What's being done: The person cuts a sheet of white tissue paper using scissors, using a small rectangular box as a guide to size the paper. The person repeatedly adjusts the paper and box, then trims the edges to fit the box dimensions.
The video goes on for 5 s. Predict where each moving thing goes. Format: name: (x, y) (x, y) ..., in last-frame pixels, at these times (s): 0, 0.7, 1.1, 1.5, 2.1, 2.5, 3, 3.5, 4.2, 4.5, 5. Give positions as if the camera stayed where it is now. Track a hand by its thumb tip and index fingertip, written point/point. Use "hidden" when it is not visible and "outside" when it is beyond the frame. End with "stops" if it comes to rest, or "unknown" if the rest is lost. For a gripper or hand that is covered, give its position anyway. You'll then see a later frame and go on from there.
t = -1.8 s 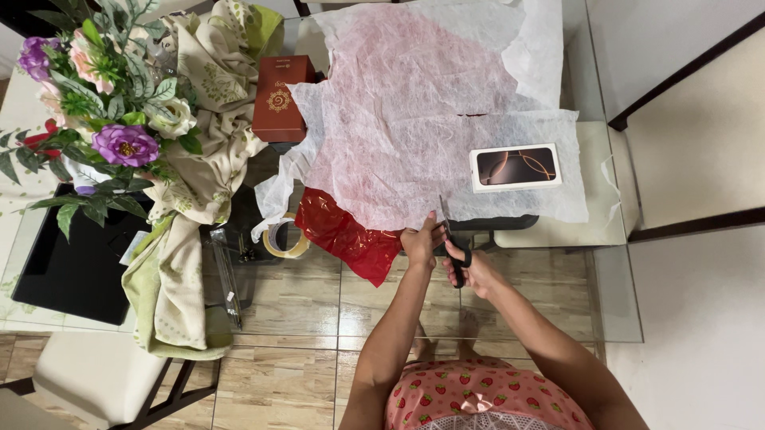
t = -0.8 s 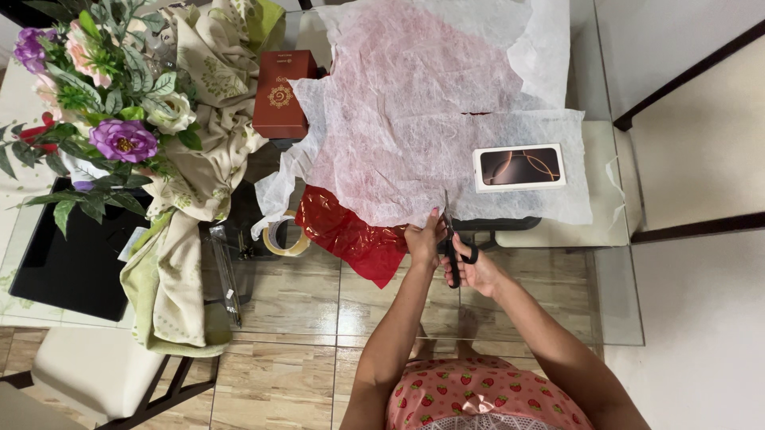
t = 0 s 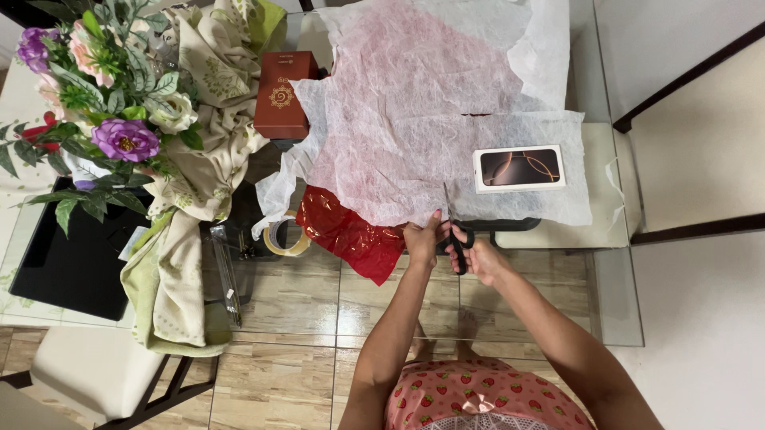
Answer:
black-handled scissors: (454, 231) (452, 229) (469, 254) (484, 220) (456, 202) (473, 245) (468, 253) (469, 260) (451, 234) stops
right hand: (456, 229)/(451, 251) (458, 225)/(448, 250) (479, 248)/(469, 276) (463, 250)/(478, 244) (447, 222)/(465, 211) (470, 257)/(474, 269) (479, 259)/(472, 282) (476, 264)/(470, 285) (453, 234)/(448, 259) (451, 233)/(448, 257) (453, 228)/(448, 254)

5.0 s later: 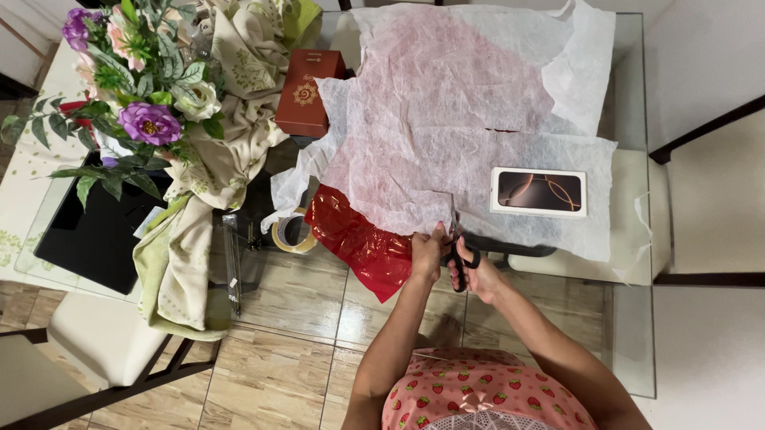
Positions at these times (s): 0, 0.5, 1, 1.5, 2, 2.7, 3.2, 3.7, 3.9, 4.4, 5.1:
black-handled scissors: (457, 244) (457, 244) (458, 239) (460, 236) (457, 229) (454, 219) (452, 214) (452, 208) (452, 204) (453, 199) (453, 191)
left hand: (440, 224)/(444, 237) (437, 221)/(443, 229) (438, 208)/(439, 213) (438, 215)/(437, 213) (437, 219)/(436, 219) (433, 221)/(431, 219) (431, 223)/(430, 221) (428, 224)/(425, 219) (427, 224)/(424, 219) (425, 223)/(422, 226) (422, 228)/(421, 224)
right hand: (461, 240)/(454, 266) (462, 241)/(454, 266) (463, 234)/(452, 262) (461, 231)/(457, 257) (460, 225)/(452, 251) (455, 215)/(450, 240) (452, 211)/(448, 231) (450, 206)/(450, 229) (450, 200)/(450, 225) (449, 195)/(449, 220) (448, 186)/(449, 209)

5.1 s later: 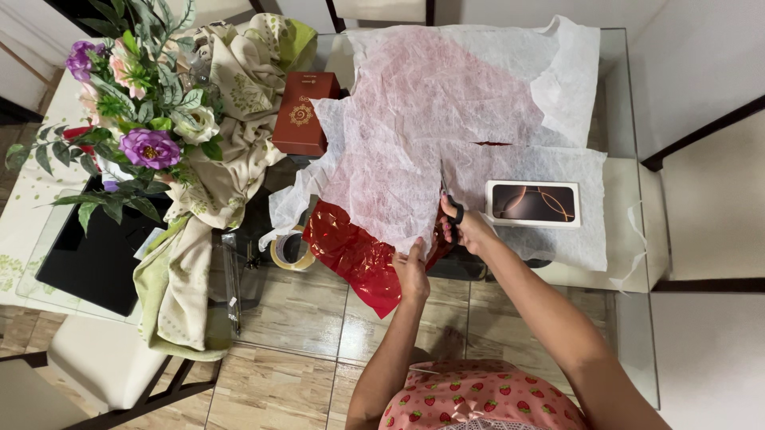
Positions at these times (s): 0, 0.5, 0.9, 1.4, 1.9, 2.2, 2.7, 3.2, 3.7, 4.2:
black-handled scissors: (448, 203) (454, 246) (542, 278) (539, 200) (516, 203) (520, 206) (517, 204) (516, 203) (536, 170) (534, 152)
left hand: (418, 240)/(418, 236) (399, 234)/(405, 235) (449, 224)/(434, 213) (448, 209)/(433, 202) (443, 189)/(432, 185) (448, 173)/(433, 174) (454, 166)/(440, 168) (456, 161)/(453, 161) (453, 160)/(453, 166) (452, 164)/(438, 173)
right hand: (442, 198)/(445, 221) (452, 240)/(454, 273) (526, 282)/(527, 287) (532, 213)/(556, 202) (528, 209)/(540, 206) (527, 212)/(539, 206) (523, 211)/(539, 206) (529, 213)/(537, 202) (540, 189)/(556, 186) (534, 162)/(554, 169)

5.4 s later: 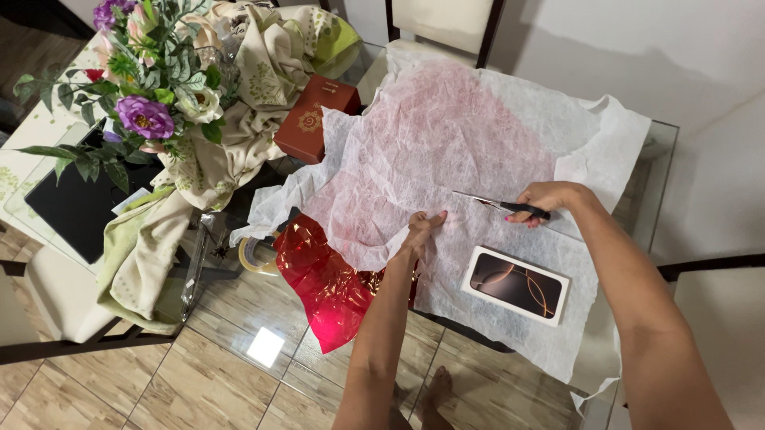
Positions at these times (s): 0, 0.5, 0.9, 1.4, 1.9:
black-handled scissors: (504, 205) (506, 205) (503, 202) (495, 198) (484, 196)
right hand: (509, 221)/(524, 222) (512, 220)/(529, 222) (508, 218)/(523, 220) (504, 216)/(516, 215) (490, 213)/(503, 214)

